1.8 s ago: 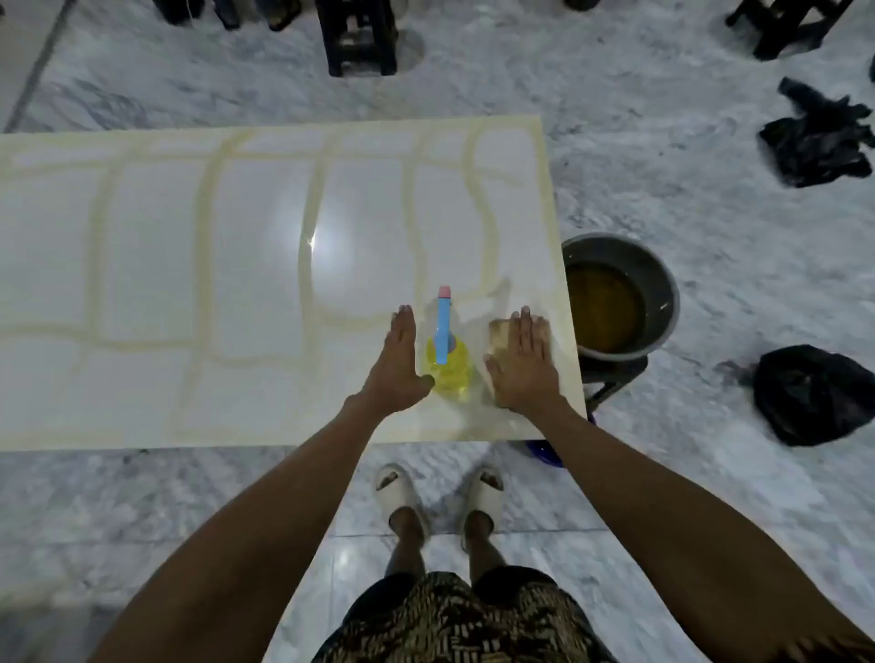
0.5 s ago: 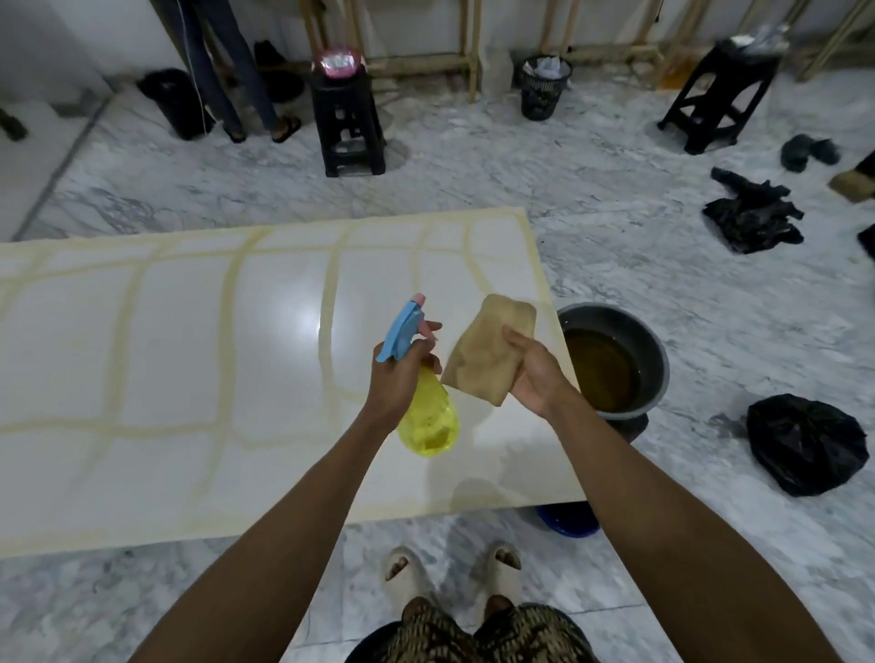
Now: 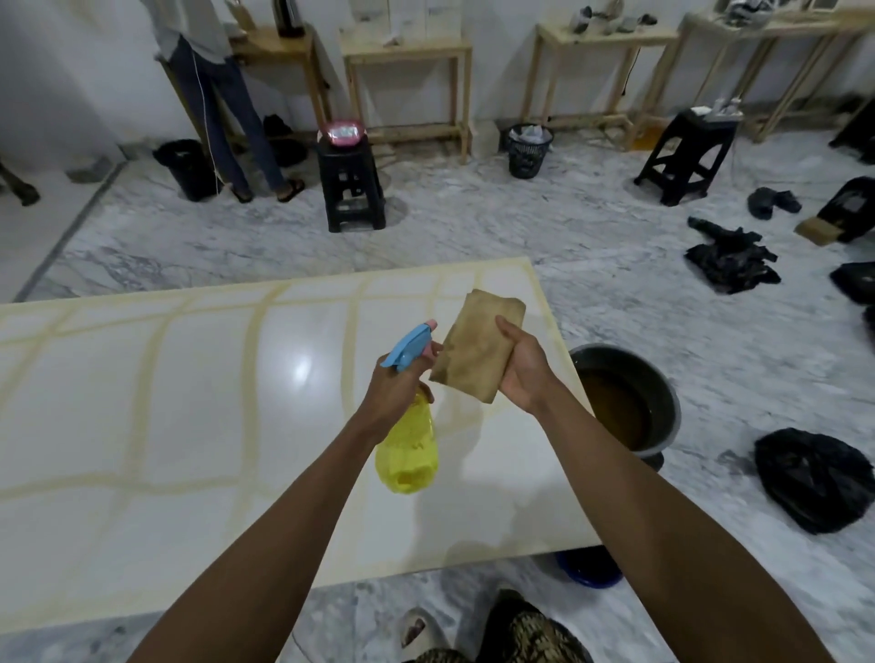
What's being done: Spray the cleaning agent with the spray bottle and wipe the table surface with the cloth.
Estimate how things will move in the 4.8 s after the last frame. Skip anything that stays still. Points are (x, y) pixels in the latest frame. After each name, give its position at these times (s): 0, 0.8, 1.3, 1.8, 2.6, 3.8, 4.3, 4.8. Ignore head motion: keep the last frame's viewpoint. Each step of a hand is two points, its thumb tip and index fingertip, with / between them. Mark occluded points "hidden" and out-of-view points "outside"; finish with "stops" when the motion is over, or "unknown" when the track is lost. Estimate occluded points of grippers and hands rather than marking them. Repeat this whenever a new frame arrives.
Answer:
yellow spray bottle with blue trigger head: (407, 424) (447, 347) (454, 357) (465, 340) (444, 327) (440, 505) (395, 408) (382, 314)
folded tan cloth: (477, 344) (498, 294) (508, 289) (536, 320) (494, 295) (508, 475) (497, 338) (458, 288)
left hand: (431, 353)/(441, 334) (482, 268)/(469, 299) (486, 284)/(473, 319) (486, 268)/(484, 283) (459, 267)/(460, 290) (478, 409)/(476, 433) (426, 320)/(424, 341) (402, 249)/(405, 273)
right hand: (496, 321)/(475, 327) (513, 260)/(492, 282) (523, 260)/(498, 275) (537, 288)/(535, 304) (482, 308)/(478, 294) (516, 480)/(517, 473) (501, 310)/(495, 324) (430, 290)/(431, 276)

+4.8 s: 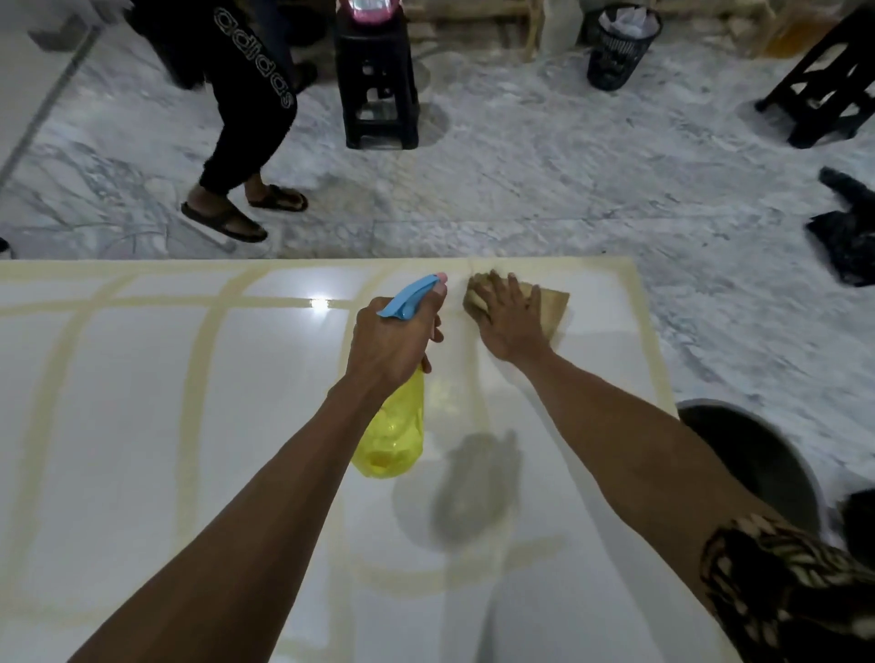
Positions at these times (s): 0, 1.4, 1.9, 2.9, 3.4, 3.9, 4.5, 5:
yellow spray bottle with blue trigger head: (394, 396) outside (247, 471) outside (82, 659) (169, 438) (129, 638) outside
folded tan cloth: (518, 309) (407, 662) (464, 273) outside (381, 431) (378, 310) (345, 486) outside
left hand: (441, 282)/(440, 321) (271, 651)/(294, 637) (299, 356)/(314, 372) outside (149, 508)/(176, 512) (212, 327)/(222, 321) (199, 503)/(215, 517) outside
right hand: (476, 311)/(479, 284) (428, 628)/(422, 609) (448, 279)/(451, 252) outside (359, 403)/(371, 397) (346, 327)/(350, 301) (306, 525)/(318, 480) outside

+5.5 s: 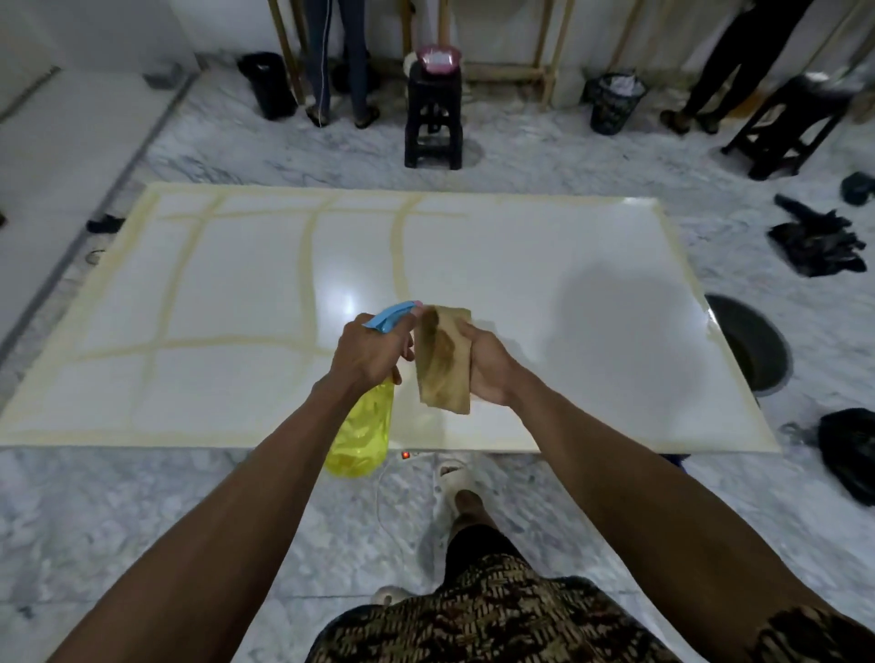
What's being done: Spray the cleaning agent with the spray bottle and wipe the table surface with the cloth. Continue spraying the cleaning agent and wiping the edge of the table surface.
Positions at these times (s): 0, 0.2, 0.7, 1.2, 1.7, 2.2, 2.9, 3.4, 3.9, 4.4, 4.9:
yellow spray bottle with blue trigger head: (365, 406) (325, 407) (290, 379) (311, 281) (358, 212) (341, 264) (321, 371) (318, 266) (310, 248) (279, 337) (214, 408)
folded tan cloth: (443, 358) (404, 324) (368, 290) (389, 244) (463, 177) (446, 245) (413, 405) (415, 190) (406, 214) (398, 314) (373, 406)
left hand: (417, 308)/(410, 348) (375, 300)/(368, 339) (338, 272)/(322, 319) (348, 203)/(342, 242) (393, 151)/(385, 184) (378, 207)/(372, 240) (373, 295)/(364, 334) (356, 193)/(351, 229) (339, 191)/(341, 212) (318, 264)/(318, 301) (260, 314)/(262, 359)
right hand: (453, 322)/(433, 338) (431, 291)/(393, 304) (392, 255)/(357, 267) (410, 214)/(386, 227) (444, 175)/(447, 170) (426, 266)/(429, 261) (386, 413)/(393, 402) (412, 183)/(413, 190) (387, 221)/(389, 210) (377, 333)/(376, 314) (346, 412)/(356, 400)

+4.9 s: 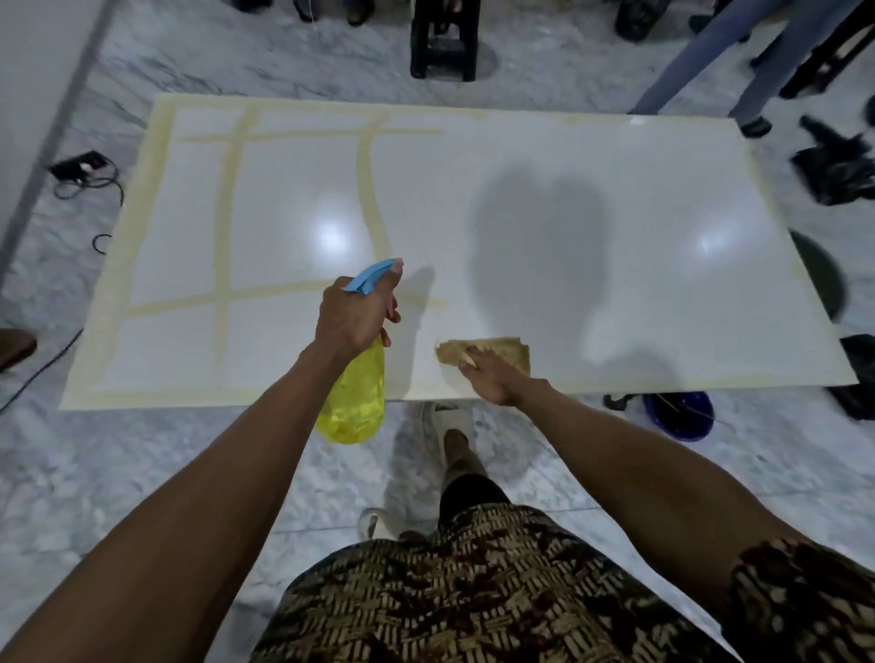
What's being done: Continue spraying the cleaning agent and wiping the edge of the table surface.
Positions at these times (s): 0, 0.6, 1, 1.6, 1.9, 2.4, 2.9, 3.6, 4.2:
yellow spray bottle with blue trigger head: (355, 368) (303, 291) (309, 206) (321, 186) (319, 232) (278, 325) (263, 247) (258, 166) (212, 285)
folded tan cloth: (484, 355) (439, 213) (450, 102) (423, 168) (429, 239) (385, 345) (410, 211) (371, 127) (369, 258)
left hand: (399, 262)/(394, 313) (341, 174)/(339, 230) (339, 114)/(343, 157) (351, 114)/(353, 142) (353, 152)/(354, 182) (320, 229)/(322, 276) (299, 141)/(305, 191) (281, 90)/(290, 112) (252, 196)/(255, 231)
right hand: (461, 363)/(460, 349) (452, 171)/(430, 192) (446, 98)/(447, 96) (401, 187)/(404, 176) (405, 262)/(409, 240) (360, 357)/(365, 349) (402, 167)/(405, 198) (348, 137)/(353, 124) (347, 276)/(350, 254)

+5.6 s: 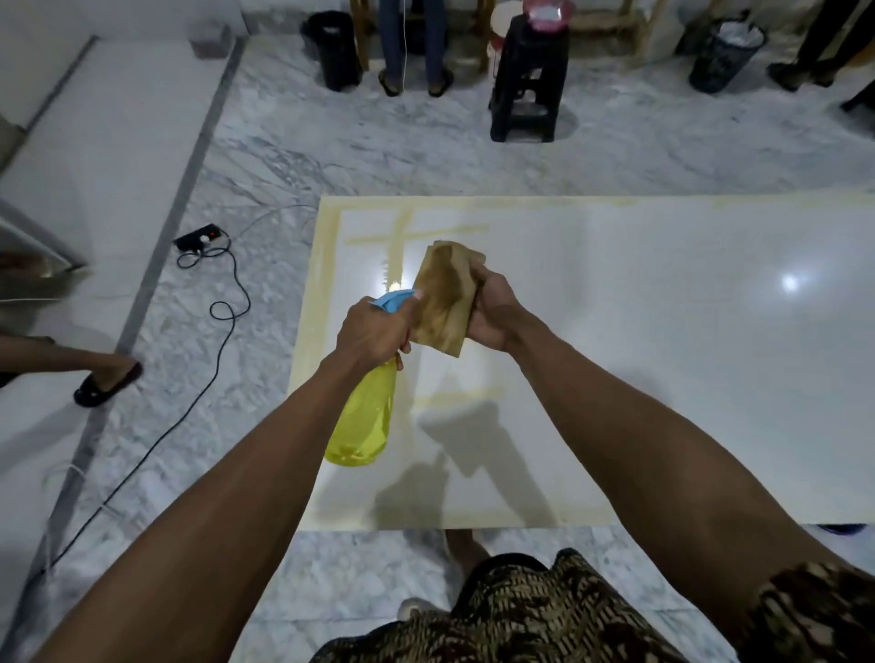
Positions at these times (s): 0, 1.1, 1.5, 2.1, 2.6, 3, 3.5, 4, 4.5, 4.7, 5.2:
yellow spray bottle with blue trigger head: (366, 391) (404, 299) (391, 367) (336, 469) (317, 313) (312, 334) (290, 434) (281, 404) (289, 296) (288, 313) (277, 356)
folded tan cloth: (444, 297) (486, 231) (489, 325) (442, 456) (456, 202) (431, 274) (410, 430) (413, 371) (400, 225) (400, 228) (386, 295)
left hand: (422, 287)/(400, 331) (428, 227)/(431, 247) (422, 286)/(423, 319) (382, 368)/(378, 405) (341, 228)/(349, 259) (339, 255)/(342, 290) (332, 338)/(335, 369) (324, 307)/(324, 348) (314, 217)/(320, 251) (310, 240)/(316, 275) (303, 276)/(313, 285)
right hand: (462, 262)/(436, 276) (463, 242)/(467, 232) (464, 345)/(467, 331) (440, 431)/(439, 448) (442, 201)/(444, 193) (407, 296)/(413, 290) (382, 463)/(389, 439) (435, 340)/(416, 354) (381, 225)/(389, 215) (383, 240)/(386, 222) (370, 305)/(378, 283)

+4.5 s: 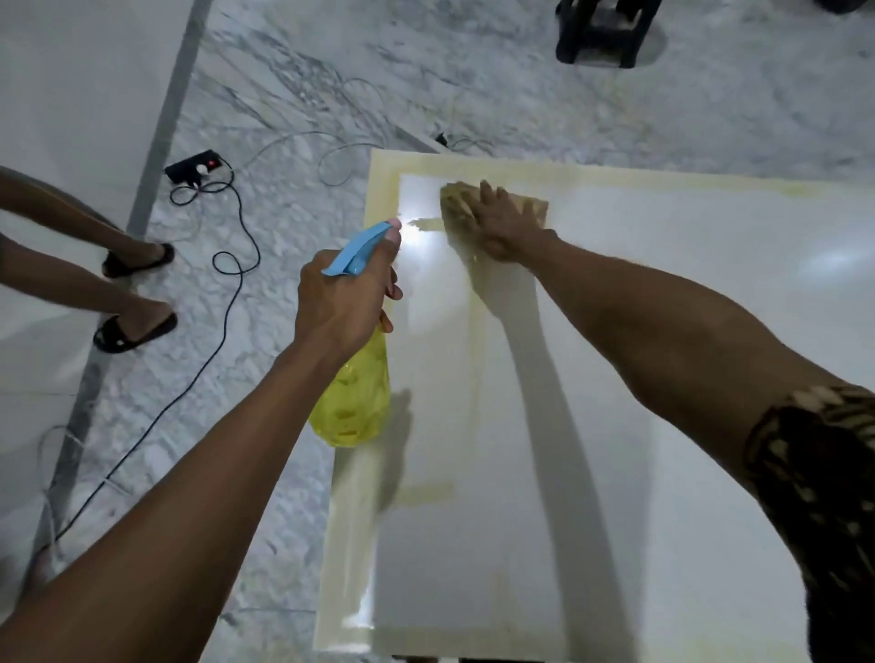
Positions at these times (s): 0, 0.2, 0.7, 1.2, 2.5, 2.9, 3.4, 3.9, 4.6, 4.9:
yellow spray bottle with blue trigger head: (353, 355) (345, 368) (334, 447) outside (186, 612) (203, 421) (174, 374) (198, 310) (236, 310) (232, 354)
folded tan cloth: (489, 213) (486, 215) (470, 322) (452, 508) (354, 424) (347, 284) (324, 277) (411, 94) (397, 189) (392, 231)
left hand: (395, 227)/(399, 280) (378, 254)/(383, 304) (376, 329)/(386, 333) (348, 527)/(359, 553) (265, 455)/(279, 459) (268, 266)/(274, 341) (243, 232)/(242, 305) (264, 189)/(266, 252) (290, 204)/(290, 258) (284, 244)/(289, 295)
right hand: (465, 214)/(472, 194) (461, 231)/(464, 202) (450, 339)/(457, 300) (430, 535)/(429, 476) (412, 377)/(338, 387) (382, 237)/(339, 255) (361, 233)/(331, 257) (409, 89)/(416, 90) (372, 209)/(373, 180) (367, 251)/(368, 221)

